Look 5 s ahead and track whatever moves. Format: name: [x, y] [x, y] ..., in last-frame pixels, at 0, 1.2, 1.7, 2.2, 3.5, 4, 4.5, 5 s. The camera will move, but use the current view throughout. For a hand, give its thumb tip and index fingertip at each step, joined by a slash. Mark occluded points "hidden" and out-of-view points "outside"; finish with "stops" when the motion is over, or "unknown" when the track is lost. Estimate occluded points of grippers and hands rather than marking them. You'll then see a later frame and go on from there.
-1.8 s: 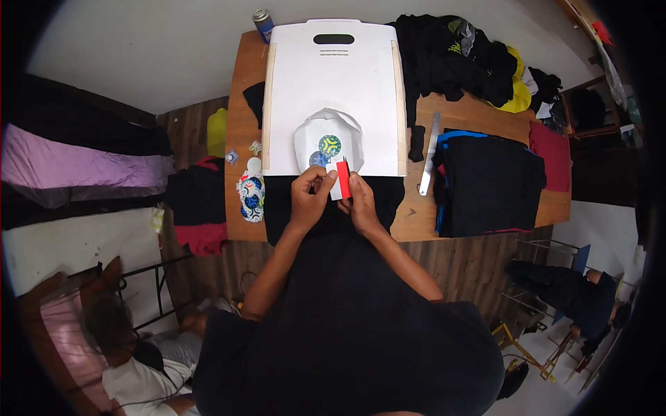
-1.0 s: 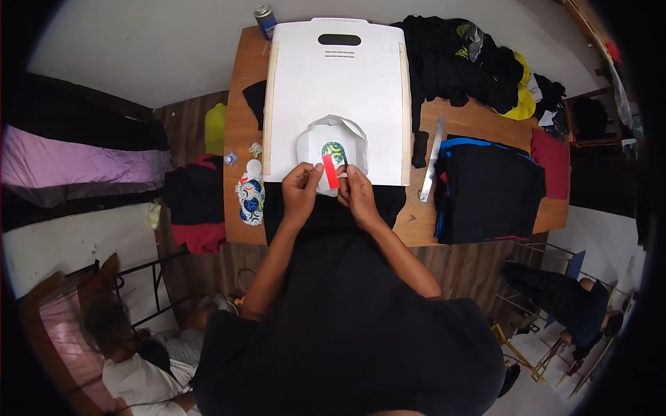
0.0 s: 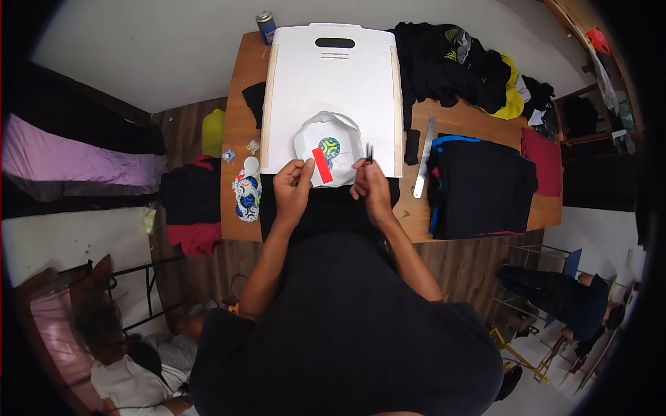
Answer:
red and white flag patch: [317, 167] [325, 162] [326, 162] [326, 161] [328, 164] [330, 164] stops
small black thread snips: [369, 155] [342, 177] hidden hidden [344, 176] stops
left hand: [308, 158]/[310, 167] [321, 163]/[320, 172] [321, 164]/[321, 172] [322, 163]/[322, 172] [323, 166]/[324, 173] [326, 167]/[325, 172] stops
right hand: [366, 159]/[352, 163] [345, 184]/[334, 196] unknown

